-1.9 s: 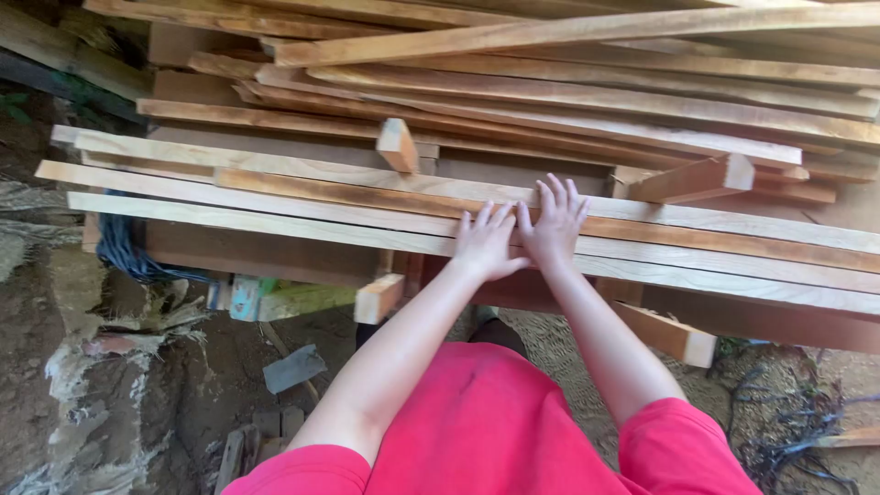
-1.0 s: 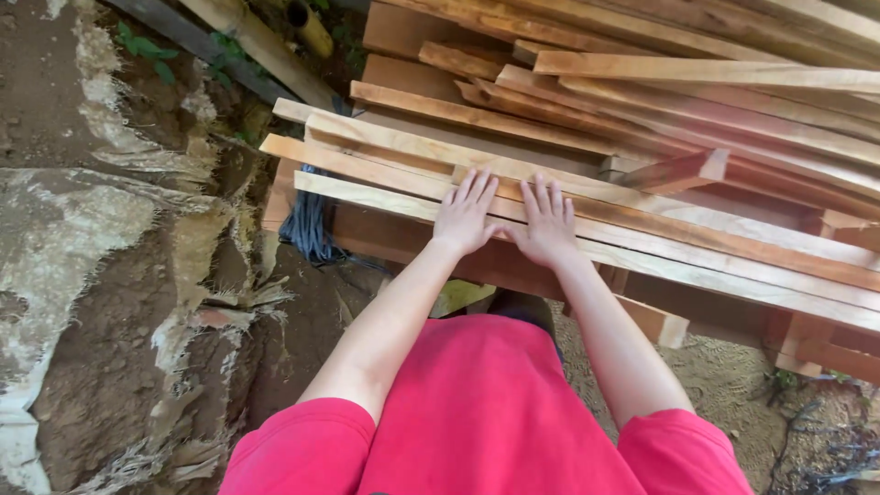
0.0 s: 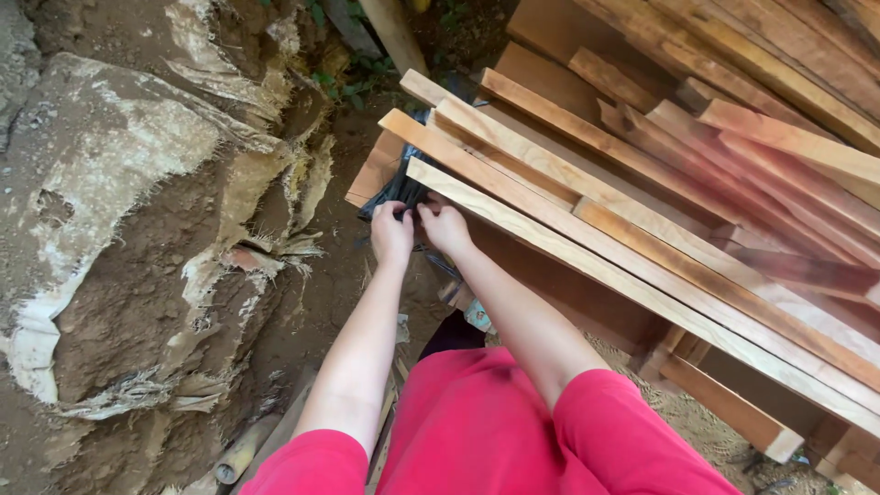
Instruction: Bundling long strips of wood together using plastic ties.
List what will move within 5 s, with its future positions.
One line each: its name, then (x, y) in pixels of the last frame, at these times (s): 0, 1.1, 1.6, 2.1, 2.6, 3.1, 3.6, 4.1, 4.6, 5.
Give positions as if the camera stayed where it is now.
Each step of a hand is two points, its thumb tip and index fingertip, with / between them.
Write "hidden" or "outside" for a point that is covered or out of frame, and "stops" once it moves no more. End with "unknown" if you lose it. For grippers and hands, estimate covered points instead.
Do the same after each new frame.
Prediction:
dark blue plastic tie: (410, 203) (653, 330) (737, 318) (739, 326) (729, 320) (722, 301) (695, 294) (713, 318) (687, 308) (725, 318)
left hand: (410, 214)/(404, 210) (409, 209)/(401, 205) (640, 265)/(638, 239) (704, 290)/(701, 252) (715, 293)/(716, 269) (573, 297)/(592, 300) (576, 294)/(585, 287) (599, 320)/(612, 329) (613, 318)/(624, 324) (690, 357)/(681, 370)
right hand: (414, 204)/(422, 213) (663, 212)/(652, 209) (726, 232)/(725, 230) (728, 250)/(724, 246) (712, 248)/(707, 246) (696, 208)/(680, 232) (688, 226)/(682, 239) (754, 295)/(732, 260) (729, 295)/(730, 267) (745, 274)/(735, 268)

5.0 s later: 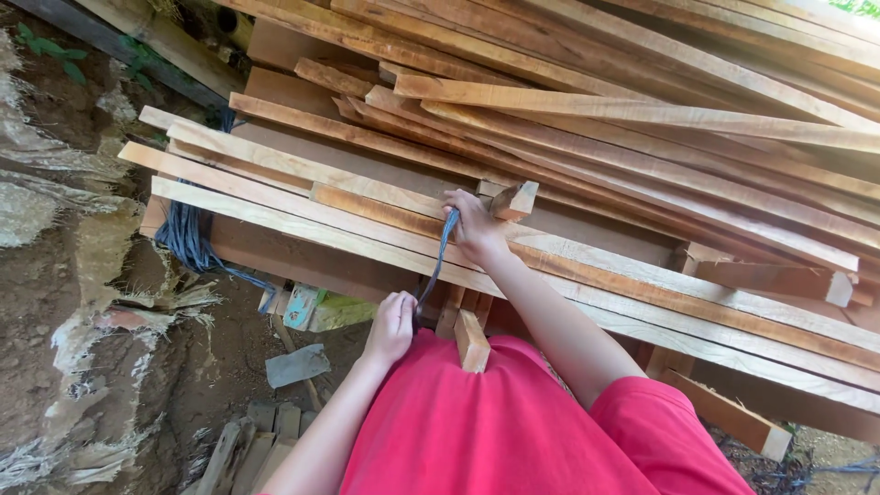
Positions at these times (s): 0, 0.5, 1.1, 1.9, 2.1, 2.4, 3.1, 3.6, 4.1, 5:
dark blue plastic tie: (441, 254) (437, 197) (440, 221) (439, 216) (441, 213) (441, 217) (442, 210) (439, 213) (441, 210) (442, 200)
left hand: (409, 297)/(417, 312) (440, 216)/(437, 241) (461, 154)/(458, 169) (437, 200)/(437, 213) (436, 200)/(436, 203) (430, 210)/(441, 212) (446, 210)/(444, 208) (443, 205)/(442, 204) (445, 204)/(443, 204) (445, 197)/(457, 205)
right hand: (447, 210)/(446, 208) (452, 198)/(444, 197) (443, 206)/(450, 216) (448, 197)/(446, 211) (451, 195)/(443, 206) (447, 194)/(443, 208) (448, 200)/(449, 200) (446, 208)/(446, 208) (450, 210)/(449, 194) (455, 176)/(461, 191)

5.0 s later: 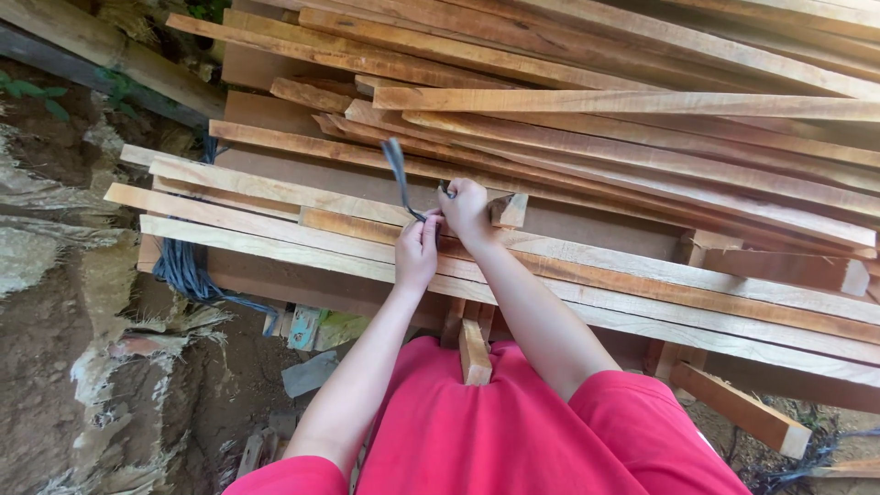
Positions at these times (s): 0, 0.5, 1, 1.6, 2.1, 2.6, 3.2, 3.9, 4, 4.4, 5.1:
dark blue plastic tie: (432, 214) (436, 224) (441, 213) (449, 217) (447, 224) (448, 234) (448, 229) (452, 232) (452, 230) (442, 230) (439, 208)
left hand: (432, 216)/(446, 221) (441, 231)/(444, 243) (440, 181)/(438, 208) (451, 215)/(447, 239) (452, 234)/(445, 252) (456, 244)/(452, 250) (458, 240)/(452, 252) (459, 238)/(451, 252) (457, 236)/(451, 251) (433, 223)/(434, 247) (431, 203)/(439, 227)
right hand: (443, 186)/(452, 200) (433, 184)/(437, 193) (447, 201)/(448, 204) (444, 195)/(445, 206) (434, 187)/(446, 193) (445, 212)/(451, 212) (442, 208)/(443, 208) (442, 194)/(443, 202) (441, 194)/(441, 201) (444, 194)/(442, 198) (452, 174)/(459, 179)

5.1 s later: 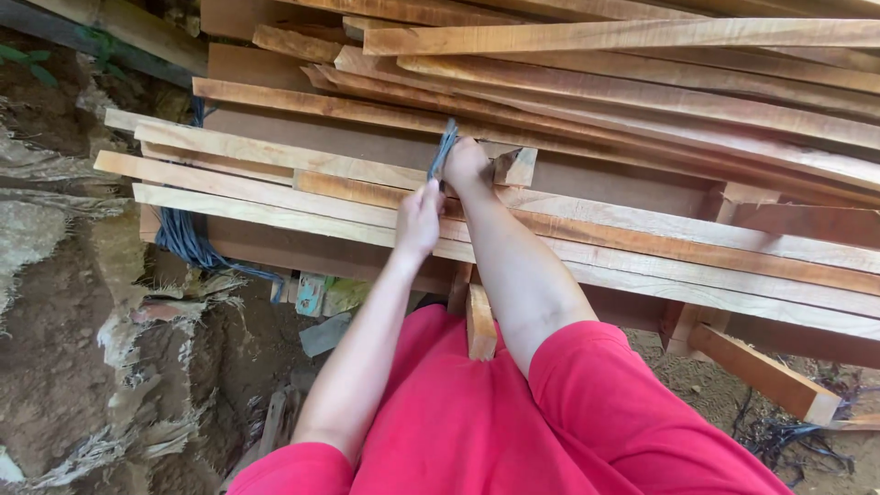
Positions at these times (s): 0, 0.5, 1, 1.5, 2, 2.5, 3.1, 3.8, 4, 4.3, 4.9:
dark blue plastic tie: (440, 186) (432, 203) (437, 189) (441, 193) (438, 199) (436, 202) (448, 208) (446, 193) (439, 181) (441, 180) (436, 189)
left hand: (430, 182)/(440, 207) (428, 212)/(440, 233) (416, 133)/(430, 166) (424, 132)/(434, 163) (434, 199)/(439, 197) (443, 204)/(439, 192) (443, 203)/(446, 192) (442, 196)/(444, 190) (442, 194)/(441, 189) (443, 192)/(442, 193) (442, 198)/(442, 201)
right hand: (454, 149)/(461, 154) (444, 164)/(441, 170) (440, 164)/(453, 171) (442, 171)/(455, 173) (452, 177)/(457, 182) (447, 178)/(457, 178) (442, 166)/(444, 175) (447, 150)/(436, 166) (439, 152)/(435, 164) (447, 187)/(439, 185) (441, 184)/(440, 185)

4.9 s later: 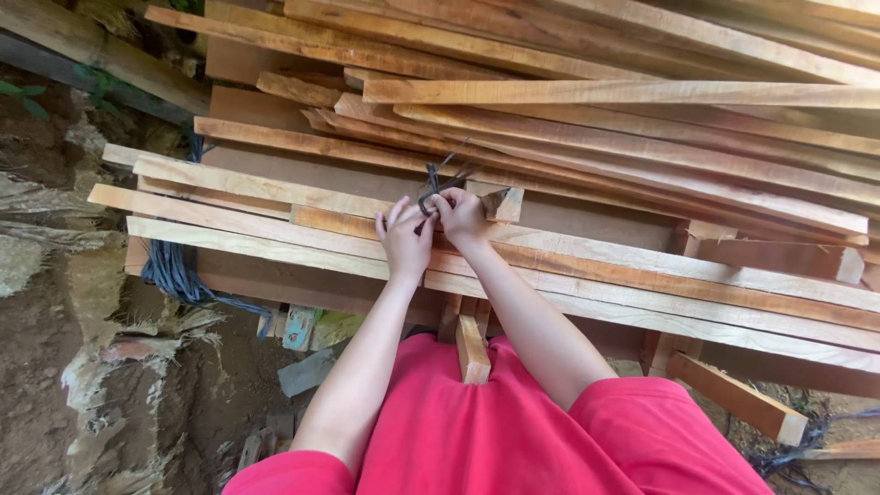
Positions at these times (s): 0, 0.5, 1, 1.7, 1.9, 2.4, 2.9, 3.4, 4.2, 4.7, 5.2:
left hand: (435, 212)/(435, 215) (442, 222)/(436, 235) (417, 176)/(416, 189) (422, 200)/(425, 197) (423, 212)/(423, 210) (429, 196)/(426, 195) (434, 197)/(430, 195) (434, 197)/(430, 196) (434, 195)/(433, 184) (436, 183)/(434, 187) (431, 181)/(429, 185)
right hand: (434, 199)/(432, 200) (434, 185)/(439, 189) (429, 183)/(437, 180) (432, 186)/(428, 193) (433, 186)/(429, 194) (432, 186)/(429, 193) (439, 201)/(430, 188) (438, 205)/(440, 207) (438, 196)/(435, 193) (440, 193)/(441, 189) (442, 219)/(444, 220)

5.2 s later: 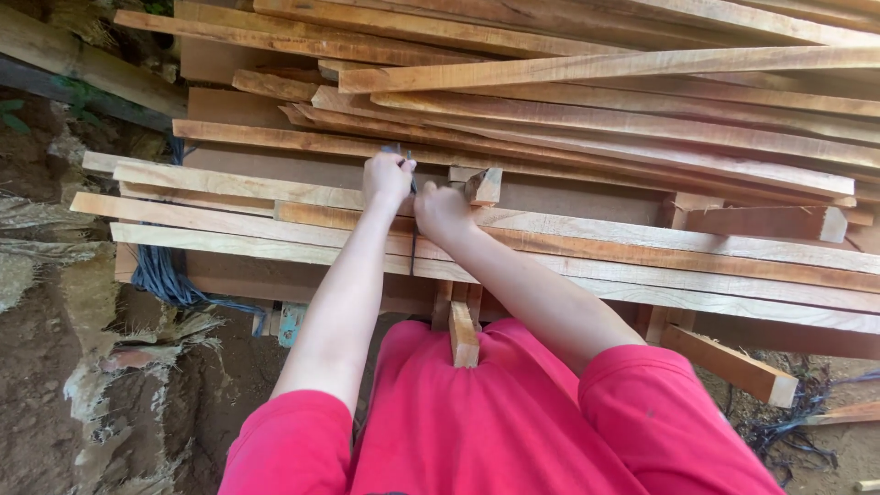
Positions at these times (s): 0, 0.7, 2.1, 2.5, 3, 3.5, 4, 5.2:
left hand: (412, 168)/(411, 173) (427, 170)/(421, 177) (421, 165)/(413, 164) (441, 247)/(415, 207) (439, 247)/(414, 213) (425, 257)/(407, 230) (387, 276)/(386, 260) (209, 283)/(209, 279)
right hand: (426, 207)/(428, 207) (423, 208)/(434, 206) (436, 221)/(436, 206) (459, 274)/(479, 219) (461, 276)/(477, 214) (459, 268)/(471, 206) (450, 260)/(462, 202) (203, 255)/(226, 250)

